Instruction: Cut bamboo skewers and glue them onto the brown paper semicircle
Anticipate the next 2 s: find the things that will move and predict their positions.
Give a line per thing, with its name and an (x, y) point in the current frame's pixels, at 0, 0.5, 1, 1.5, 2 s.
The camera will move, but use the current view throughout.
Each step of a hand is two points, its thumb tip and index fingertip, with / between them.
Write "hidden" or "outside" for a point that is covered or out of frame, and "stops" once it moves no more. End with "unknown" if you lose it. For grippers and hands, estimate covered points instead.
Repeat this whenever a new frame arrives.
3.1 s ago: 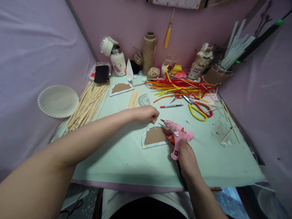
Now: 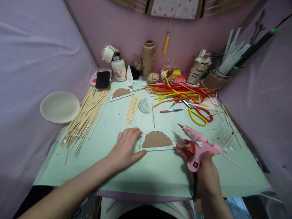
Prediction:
left hand: (144, 150)/(143, 134) (123, 115)/(123, 115) (128, 107)/(127, 109) (126, 107)/(128, 106) (125, 111)/(125, 114)
right hand: (211, 150)/(186, 145) (207, 148)/(186, 145) (205, 146)/(187, 144) (208, 146)/(187, 144) (207, 147)/(188, 145)

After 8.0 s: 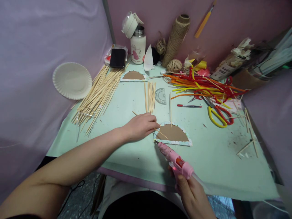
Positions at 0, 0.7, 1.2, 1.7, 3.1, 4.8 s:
pink hot glue gun: (176, 163) (175, 163) (178, 163) (183, 161) (184, 159) (191, 139)
cut bamboo skewer: (151, 125) (151, 125) (151, 125) (135, 129) (135, 138) (135, 140)
left hand: (156, 128)/(159, 128) (156, 128)/(159, 128) (157, 129)/(159, 127) (141, 130)/(146, 128) (141, 138)/(141, 140) (148, 144)/(149, 142)
right hand: (177, 172)/(169, 159) (176, 173)/(170, 162) (177, 173)/(171, 163) (183, 171)/(171, 165) (186, 167)/(172, 170) (194, 146)/(174, 141)

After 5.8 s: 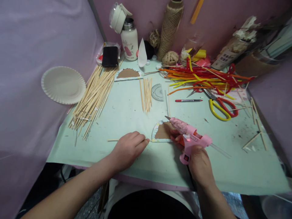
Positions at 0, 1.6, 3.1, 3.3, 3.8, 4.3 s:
pink hot glue gun: (190, 137) (189, 137) (227, 141) (224, 140) (222, 139) (222, 139)
right hand: (193, 143)/(174, 138) (193, 143)/(176, 139) (247, 147)/(208, 143) (244, 147)/(206, 141) (241, 147)/(205, 141) (241, 148)/(204, 141)

